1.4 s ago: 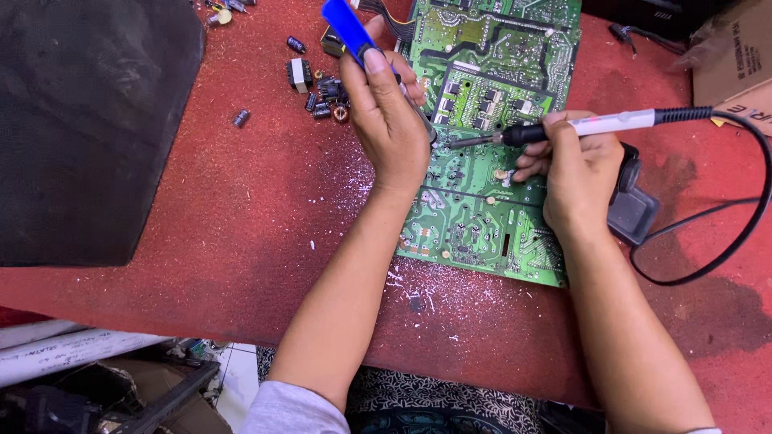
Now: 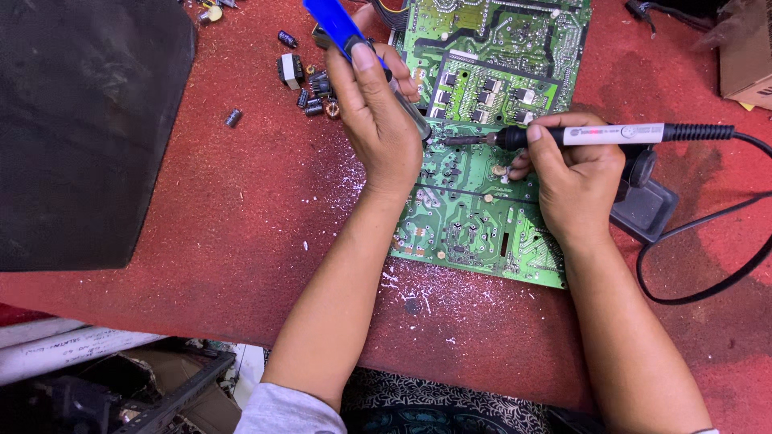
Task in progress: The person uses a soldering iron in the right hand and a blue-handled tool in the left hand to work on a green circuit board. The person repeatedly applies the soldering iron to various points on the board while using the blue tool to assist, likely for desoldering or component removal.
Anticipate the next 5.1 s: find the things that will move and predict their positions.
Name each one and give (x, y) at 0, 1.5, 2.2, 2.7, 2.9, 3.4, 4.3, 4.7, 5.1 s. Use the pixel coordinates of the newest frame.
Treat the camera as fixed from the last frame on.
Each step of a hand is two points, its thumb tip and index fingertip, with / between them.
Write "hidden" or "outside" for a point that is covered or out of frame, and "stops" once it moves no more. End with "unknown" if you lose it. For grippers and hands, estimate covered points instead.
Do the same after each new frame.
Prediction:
white and black soldering iron: (572, 135) (568, 153) (571, 151) (568, 153) (567, 153) (570, 152) (562, 156) (551, 165) (550, 167)
left hand: (359, 56)/(368, 26) (340, 49)/(351, 11) (346, 48)/(354, 6) (348, 50)/(356, 11) (349, 50)/(355, 11) (350, 49)/(357, 11) (356, 52)/(364, 14) (358, 51)/(368, 14) (361, 50)/(371, 13)
right hand: (534, 124)/(539, 126) (534, 132)/(543, 142) (538, 130)/(546, 142) (536, 131)/(542, 142) (536, 132)/(542, 143) (537, 132)/(543, 143) (523, 136)/(532, 147) (515, 146)/(524, 153) (512, 149)/(523, 154)

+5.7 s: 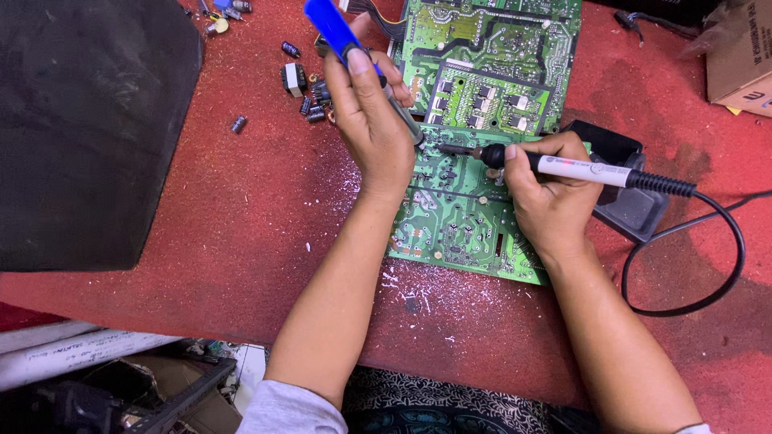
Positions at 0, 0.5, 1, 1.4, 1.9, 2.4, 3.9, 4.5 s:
white and black soldering iron: (548, 165) (547, 167) (558, 157) (559, 157) (562, 157) (563, 155) (532, 178) (549, 192)
blue-handled tool: (364, 65) (358, 66) (358, 66) (361, 66) (366, 67) (370, 70) (336, 56) (341, 55)
left hand: (355, 61)/(365, 27) (346, 60)/(359, 25) (346, 58)/(359, 26) (347, 60)/(359, 23) (355, 62)/(367, 27) (358, 65)/(370, 29) (338, 53)/(341, 20) (344, 53)/(346, 16)
right hand: (513, 144)/(523, 157) (511, 149)/(522, 156) (515, 153)/(523, 146) (517, 151)/(523, 146) (519, 151)/(525, 147) (521, 146)/(532, 144) (496, 165)/(507, 155) (516, 175)/(521, 173)

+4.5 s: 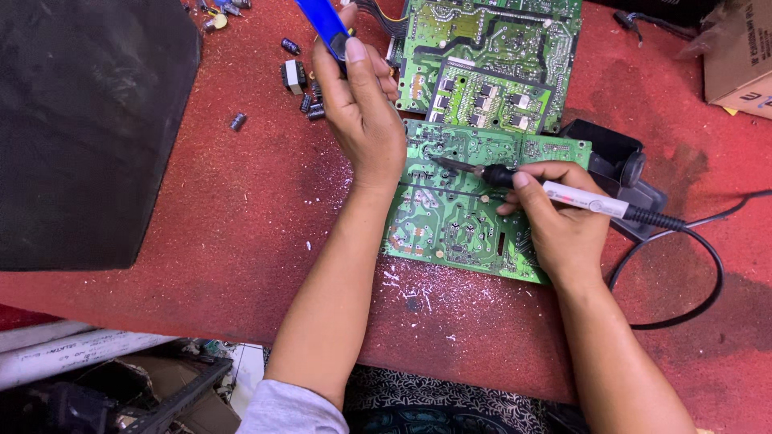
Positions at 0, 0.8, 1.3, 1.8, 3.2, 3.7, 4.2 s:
white and black soldering iron: (551, 190) (553, 199) (538, 204) (531, 226) (539, 221) (536, 219) (524, 232)
right hand: (519, 174)/(523, 172) (519, 180)/(523, 182) (504, 182)/(514, 189) (499, 199)/(510, 203) (506, 196)/(516, 202) (500, 192)/(513, 199) (491, 206)/(506, 208)

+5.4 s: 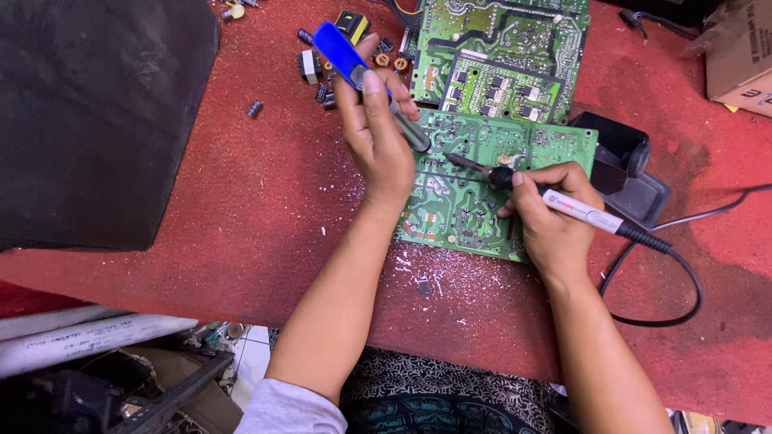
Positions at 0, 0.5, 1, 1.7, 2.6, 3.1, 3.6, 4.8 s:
white and black soldering iron: (552, 199) (553, 199) (557, 197) (551, 205) (506, 242) (532, 225) (545, 217) (553, 214)
blue-handled tool: (370, 86) (377, 86) (377, 85) (380, 86) stops
left hand: (369, 81)/(373, 45) (376, 83)/(384, 46) (376, 83)/(385, 43) (381, 84)/(387, 43) (387, 84)/(396, 45) stops
right hand: (516, 173)/(527, 183) (516, 176)/(524, 180) (525, 172)/(530, 182) (518, 178)/(527, 183) (474, 215)/(492, 214) (503, 198)/(511, 198) (513, 190)/(520, 194) (521, 186)/(528, 195)

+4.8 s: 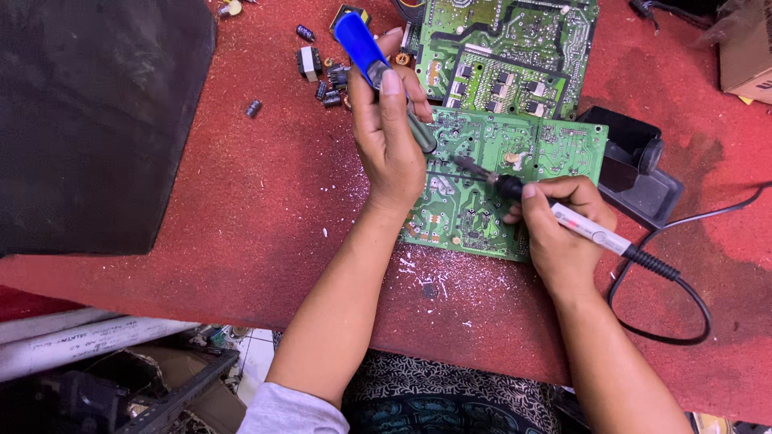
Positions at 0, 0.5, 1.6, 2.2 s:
blue-handled tool: (385, 81) (382, 81) (381, 78) (356, 75)
left hand: (387, 81)/(396, 41) (383, 77)/(390, 40) (382, 75)/(390, 39) (356, 69)/(358, 30)

